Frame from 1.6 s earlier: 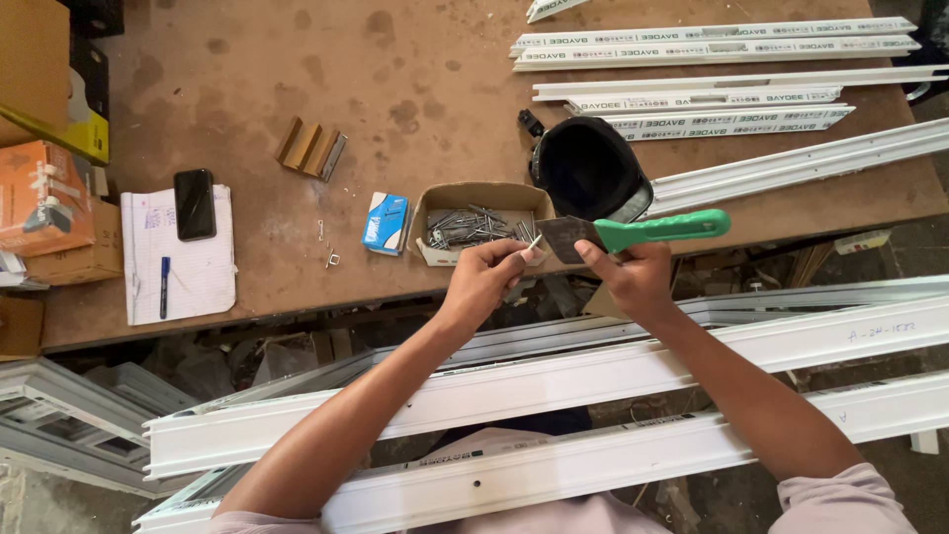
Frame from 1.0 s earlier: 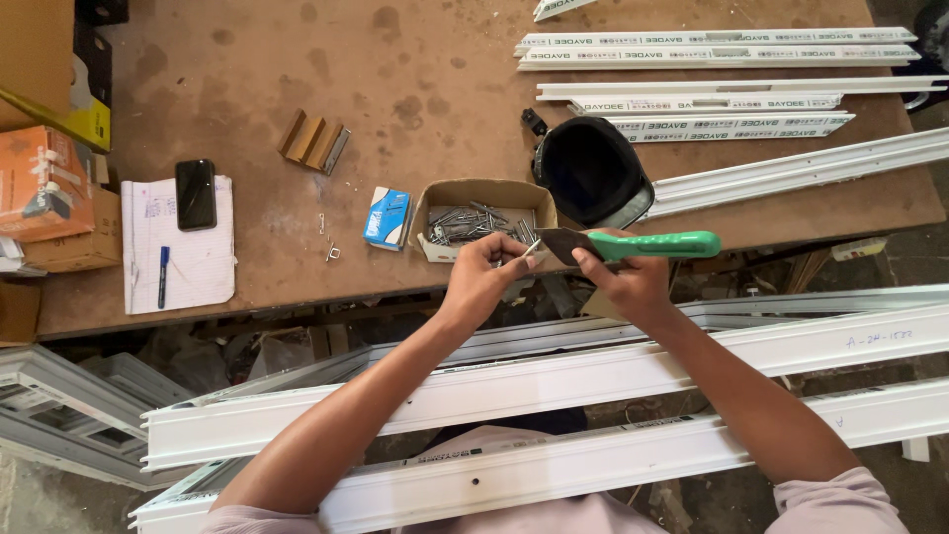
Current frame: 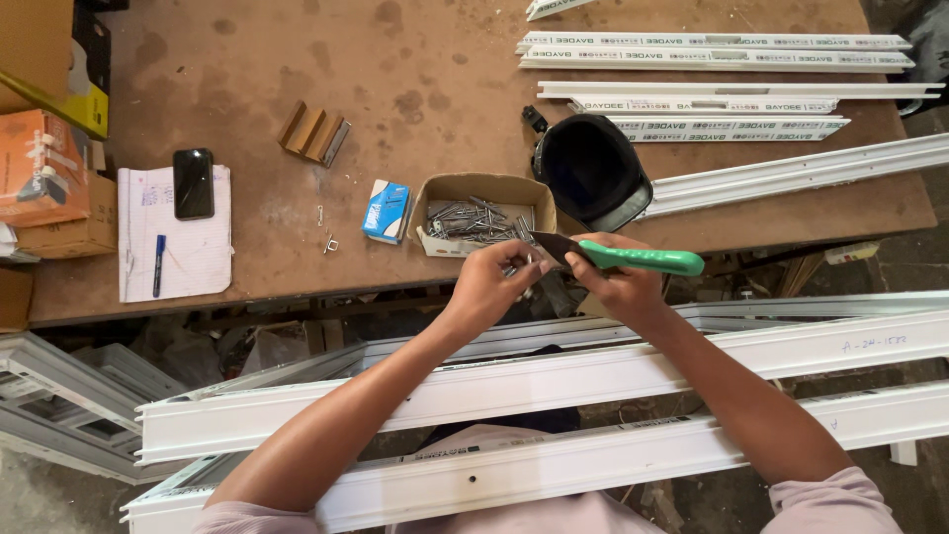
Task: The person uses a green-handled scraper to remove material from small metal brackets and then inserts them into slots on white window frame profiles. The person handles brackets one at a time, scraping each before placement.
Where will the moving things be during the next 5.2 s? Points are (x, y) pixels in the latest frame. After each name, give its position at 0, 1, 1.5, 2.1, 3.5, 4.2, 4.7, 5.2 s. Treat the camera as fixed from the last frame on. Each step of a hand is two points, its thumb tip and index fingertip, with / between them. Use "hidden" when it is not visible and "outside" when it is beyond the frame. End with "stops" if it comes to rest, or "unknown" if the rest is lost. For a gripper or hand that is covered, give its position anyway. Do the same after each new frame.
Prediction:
green-handled scraper: (609, 257) (616, 237) (637, 246) (625, 253) (600, 275) (576, 258) (568, 264) (556, 286)
small thin white strip: (531, 258) (542, 238) (529, 235) (528, 241) (521, 250) (524, 237) (540, 259) (537, 269)
left hand: (545, 265)/(540, 263) (517, 243)/(525, 237) (519, 245)/(520, 232) (525, 249)/(527, 243) (510, 258)/(512, 254) (515, 263)/(522, 235) (539, 271)/(534, 269) (537, 277)/(527, 284)
right hand: (571, 255)/(569, 242) (584, 243)/(586, 237) (597, 247)/(599, 250) (584, 253)/(587, 249) (567, 268)/(567, 261) (550, 265)/(561, 255) (545, 273)/(547, 262) (538, 300)/(548, 285)

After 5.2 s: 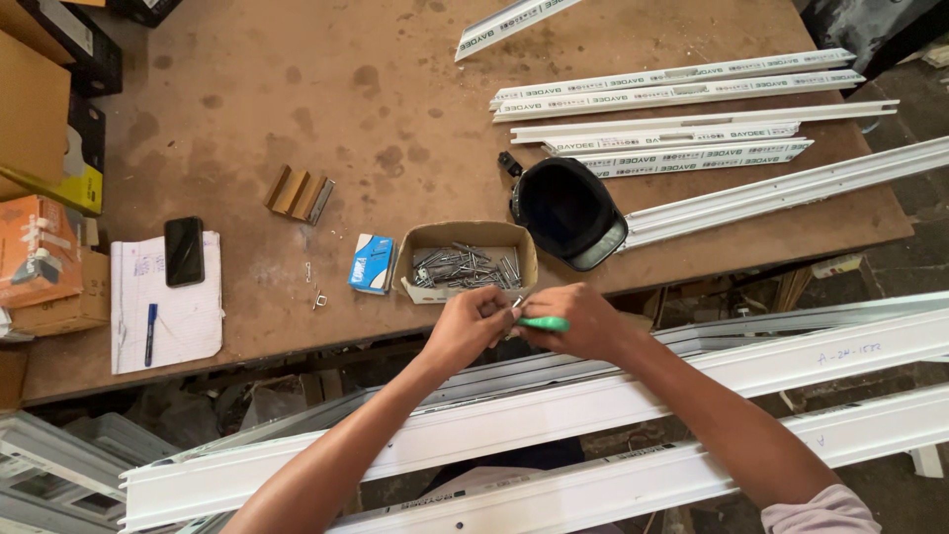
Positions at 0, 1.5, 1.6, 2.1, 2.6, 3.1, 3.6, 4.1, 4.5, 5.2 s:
left hand: (516, 312)/(507, 320) (509, 329)/(495, 325) (509, 329)/(497, 321) (511, 327)/(502, 319) (510, 329)/(501, 320) stops
right hand: (518, 335)/(526, 320) (520, 346)/(522, 333) (520, 346)/(523, 331) (518, 346)/(531, 332) (518, 349)/(526, 336) stops

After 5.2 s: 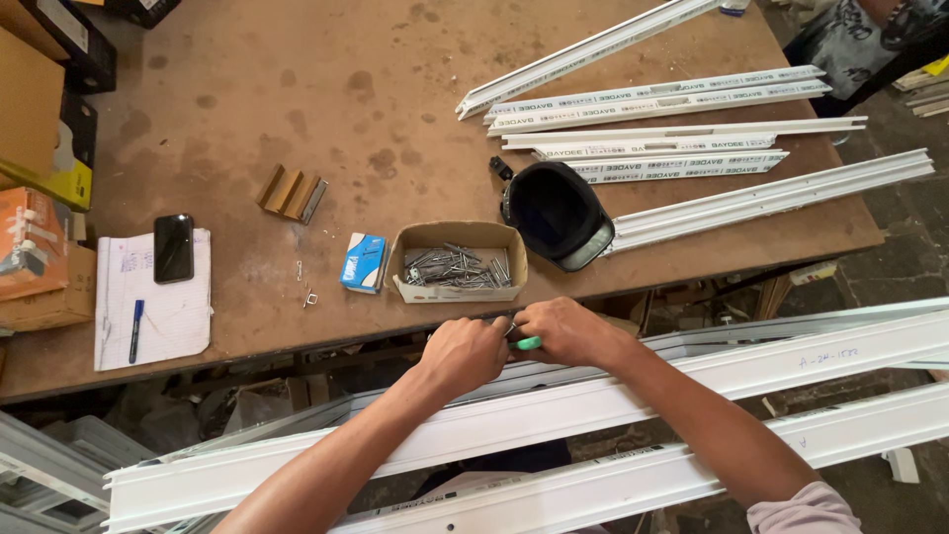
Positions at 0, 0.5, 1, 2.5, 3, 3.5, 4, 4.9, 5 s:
green-handled scraper: (522, 341) (520, 341) (519, 342) (527, 284) (508, 293) (513, 279) (512, 286) (554, 276) (553, 276)
small thin white strip: (510, 328) (507, 328) (506, 327) (469, 277) (468, 278) (466, 278) (469, 265) (480, 273) (480, 271)
left hand: (502, 341)/(495, 334) (501, 343)/(493, 335) (500, 343)/(488, 339) (472, 283)/(469, 282) (465, 283)/(466, 276) (473, 281)/(469, 278) (467, 274)/(465, 269) (477, 284)/(478, 270) (476, 284)/(480, 268)
right hand: (515, 359)/(515, 346) (516, 358)/(523, 343) (515, 355)/(523, 342) (530, 329)/(512, 267) (563, 350)/(496, 281) (513, 308)/(508, 283) (513, 297)/(513, 282) (542, 284)/(550, 299) (540, 285)/(549, 300)

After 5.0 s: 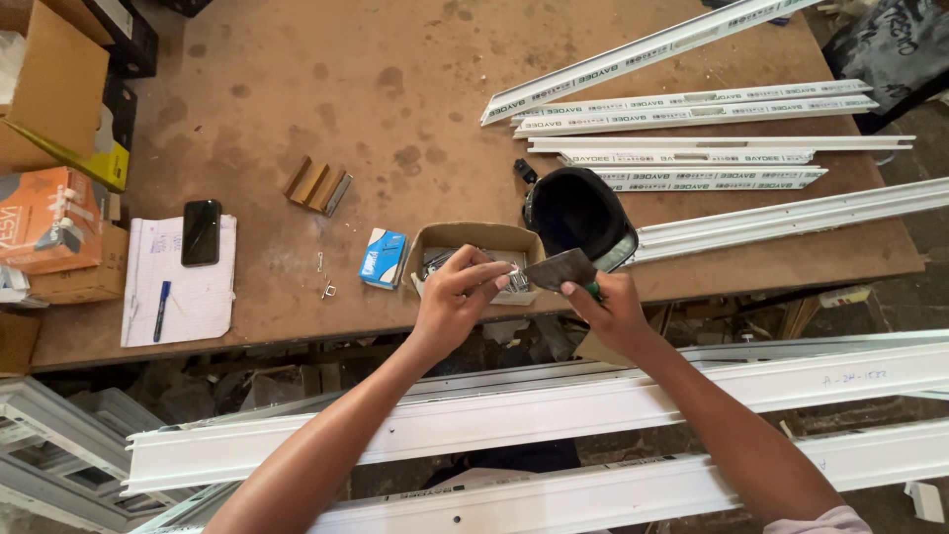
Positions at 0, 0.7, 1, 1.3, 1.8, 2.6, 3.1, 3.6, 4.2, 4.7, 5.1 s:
green-handled scraper: (580, 279) (566, 285) (565, 294) (566, 296) (571, 304) (563, 314) (556, 311) (563, 268) (537, 345) (522, 353) (530, 360)
small thin white strip: (507, 270) hidden hidden hidden hidden hidden hidden hidden (503, 314) (510, 319) (513, 327)
bunch of metal screws: hidden hidden hidden hidden hidden hidden hidden (470, 260) (502, 327) (503, 328) (501, 339)
left hand: (503, 282)/(508, 267) (503, 290)/(505, 280) (512, 308)/(509, 301) (519, 314)/(512, 306) (521, 327)/(519, 316) (528, 316)/(531, 325) (523, 326)/(524, 338) (463, 255)/(462, 274) (504, 312)/(507, 282) (504, 309)/(507, 292) (511, 301)/(514, 296)
right hand: (566, 288)/(574, 302) (557, 295)/(568, 310) (558, 301)/(571, 319) (563, 305)/(583, 324) (563, 316)/(587, 327) (541, 336)/(542, 314) (538, 338)/(534, 319) (540, 292)/(552, 271) (521, 366)/(528, 320) (521, 365)/(518, 331) (525, 369)/(525, 341)

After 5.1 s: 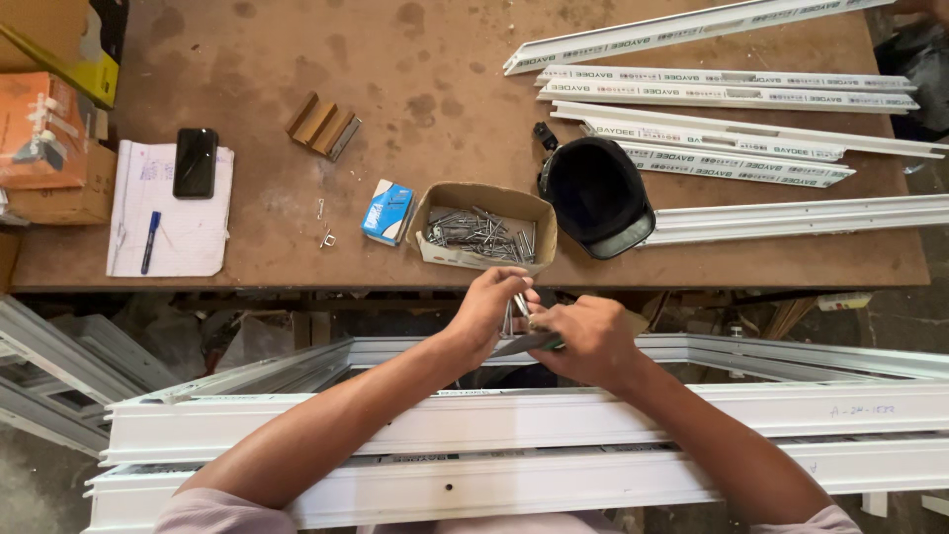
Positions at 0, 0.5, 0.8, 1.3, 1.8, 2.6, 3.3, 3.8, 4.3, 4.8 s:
green-handled scraper: (540, 343) (590, 313) (572, 320) (591, 260) (560, 284) (570, 288) (552, 292) (562, 279) (630, 230) (601, 281)
small thin white strip: (523, 306) (564, 260) (552, 264) (521, 224) (542, 240) (534, 246) (542, 252) (537, 243) (590, 300) (531, 246)
bunch of metal screws: (509, 316) (515, 296) (520, 283) (491, 252) (502, 271) (502, 272) (502, 278) (499, 269) (540, 326) (501, 275)
left hand: (523, 278)/(526, 272) (545, 276)/(561, 275) (549, 281)/(549, 287) (518, 248)/(515, 247) (526, 262)/(533, 264) (529, 269)/(527, 271) (526, 286)/(523, 268) (518, 265)/(516, 266) (569, 315)/(566, 305) (526, 264)/(521, 252)
right hand: (533, 350)/(537, 323) (555, 299)/(577, 292) (544, 310)/(563, 299) (561, 282)/(582, 258) (567, 300)/(550, 259) (581, 293)/(564, 258) (565, 305)/(544, 266) (568, 297)/(554, 251) (613, 221)/(620, 208) (578, 280)/(568, 273)

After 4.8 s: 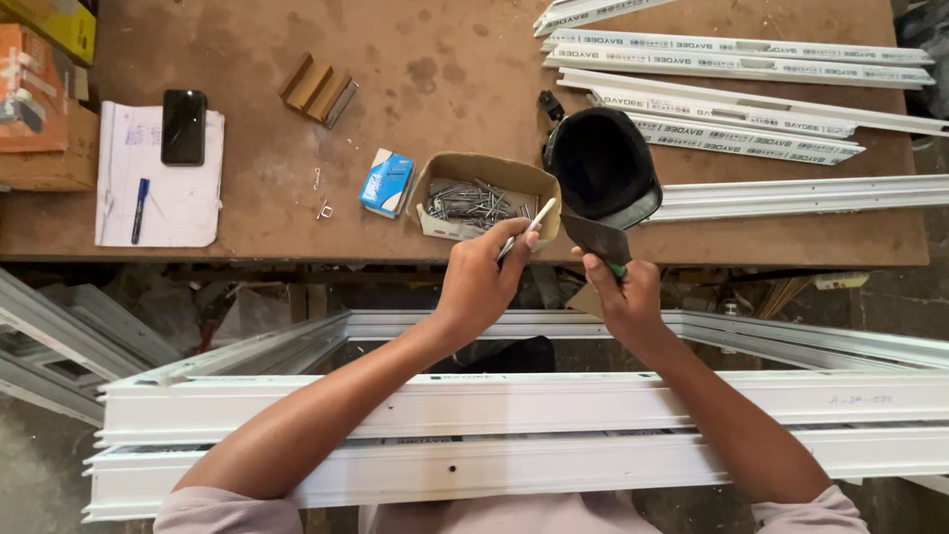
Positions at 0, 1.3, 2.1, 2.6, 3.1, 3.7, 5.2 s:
green-handled scraper: (609, 255) (572, 262) (620, 212) (593, 251) (553, 269) (545, 270) (572, 281)
small thin white strip: (538, 218) (525, 226) (538, 228) (542, 237) (536, 217) (525, 222) (506, 235)
bunch of metal screws: (506, 248) (505, 256) (503, 254) (499, 267) (497, 259) (506, 268) hidden
left hand: (533, 237)/(527, 224) (524, 246)/(520, 235) (533, 242)/(532, 232) (530, 253)/(535, 258) (524, 254)/(529, 253) (520, 263)/(526, 243) (504, 269)/(498, 243)
right hand: (586, 254)/(575, 246) (565, 259)/(570, 249) (592, 230)/(588, 229) (616, 252)/(583, 274) (545, 294)/(552, 235) (542, 296)/(547, 238) (583, 261)/(552, 279)

